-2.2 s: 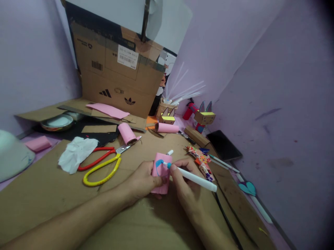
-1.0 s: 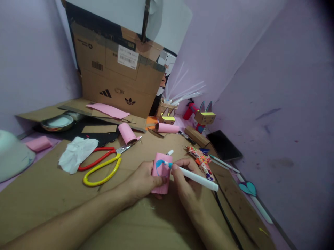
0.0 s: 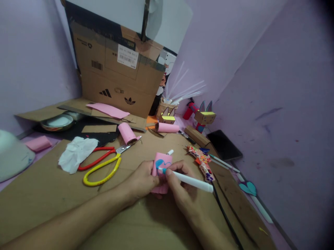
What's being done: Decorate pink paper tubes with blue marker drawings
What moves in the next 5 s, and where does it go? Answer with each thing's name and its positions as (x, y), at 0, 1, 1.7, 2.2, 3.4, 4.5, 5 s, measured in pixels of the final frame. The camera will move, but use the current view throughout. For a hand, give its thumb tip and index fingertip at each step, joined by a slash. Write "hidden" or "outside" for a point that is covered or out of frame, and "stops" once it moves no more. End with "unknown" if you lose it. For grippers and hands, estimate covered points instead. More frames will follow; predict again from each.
white marker with blue tip: (187, 179) (193, 175) (187, 180) (193, 175) (187, 180) (191, 177) (187, 179)
right hand: (167, 170)/(167, 175) (174, 164)/(174, 170) (167, 171)/(166, 176) (173, 165)/(173, 169) (167, 171)/(166, 176) (171, 167)/(171, 173) (167, 170)/(166, 176)

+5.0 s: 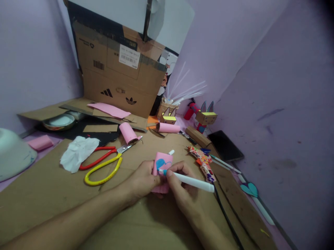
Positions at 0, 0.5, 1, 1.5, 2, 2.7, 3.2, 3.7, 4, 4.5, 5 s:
white marker with blue tip: (188, 180) (195, 176) (191, 178) (188, 179) (194, 176) (199, 176) (195, 177) (192, 178) (190, 180) (188, 181) (193, 177)
left hand: (174, 180)/(172, 177) (173, 180)/(168, 178) (173, 180)/(170, 177) (175, 180)/(172, 177) (173, 181)/(168, 177) (169, 184)/(168, 176) (170, 185)/(168, 176) (169, 185)/(168, 176) (174, 184)/(170, 176) (173, 184)/(172, 178) (170, 185)/(168, 176)
right hand: (168, 171)/(168, 176) (175, 165)/(176, 170) (171, 169)/(170, 175) (168, 171)/(168, 176) (174, 165)/(175, 171) (178, 165)/(178, 171) (175, 166)/(175, 172) (173, 168)/(173, 174) (170, 171)/(169, 176) (167, 171)/(167, 176) (174, 167)/(174, 172)

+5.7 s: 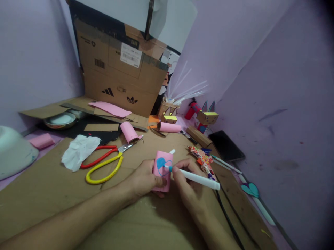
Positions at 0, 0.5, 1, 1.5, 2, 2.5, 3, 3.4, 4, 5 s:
right hand: (174, 167)/(174, 172) (169, 172)/(169, 177) (175, 166)/(175, 171) (173, 168)/(173, 174) (170, 171)/(170, 176) (176, 165)/(177, 170) (170, 171)/(170, 176) (172, 169)/(172, 174) (175, 168)/(175, 173) (175, 167)/(175, 173)

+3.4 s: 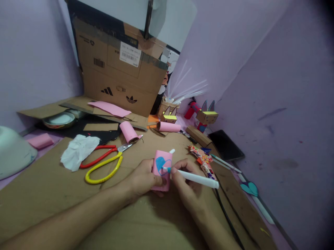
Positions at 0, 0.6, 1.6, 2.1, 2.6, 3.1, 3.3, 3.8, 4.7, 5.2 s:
white marker with blue tip: (192, 177) (194, 176) (194, 175) (200, 174) (198, 174) (194, 175) (192, 177) (191, 177) (195, 175) (191, 178)
right hand: (172, 169)/(172, 174) (175, 167)/(175, 172) (175, 167)/(175, 172) (179, 163)/(180, 169) (178, 163)/(178, 169) (174, 167)/(175, 173) (173, 169)/(174, 175) (171, 170)/(172, 175) (176, 166)/(176, 172) (171, 171)/(171, 177)

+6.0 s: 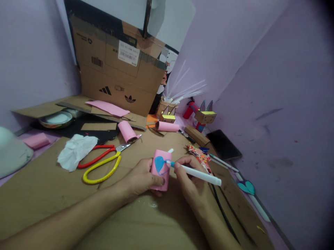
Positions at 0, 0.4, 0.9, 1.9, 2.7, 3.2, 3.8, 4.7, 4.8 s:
white marker with blue tip: (195, 173) (193, 175) (188, 178) (199, 173) (196, 173) (193, 174) (187, 177) (196, 173) (195, 173)
right hand: (176, 163)/(176, 168) (173, 167)/(173, 173) (169, 172)/(169, 178) (180, 162)/(180, 166) (177, 162)/(177, 168) (174, 164)/(175, 172) (168, 169)/(169, 178) (177, 162)/(176, 168) (176, 162)/(176, 168)

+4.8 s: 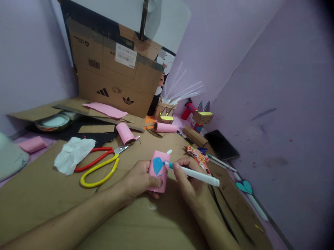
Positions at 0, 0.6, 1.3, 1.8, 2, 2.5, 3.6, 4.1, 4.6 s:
white marker with blue tip: (193, 174) (187, 177) (190, 177) (187, 178) (186, 179) (186, 179) (198, 172) (193, 172) (192, 173)
right hand: (174, 164)/(174, 170) (168, 170)/(169, 178) (171, 168)/(171, 175) (168, 170)/(169, 178) (167, 171)/(167, 179) (167, 172)/(167, 178) (180, 162)/(179, 168) (176, 163)/(175, 168) (175, 163)/(174, 170)

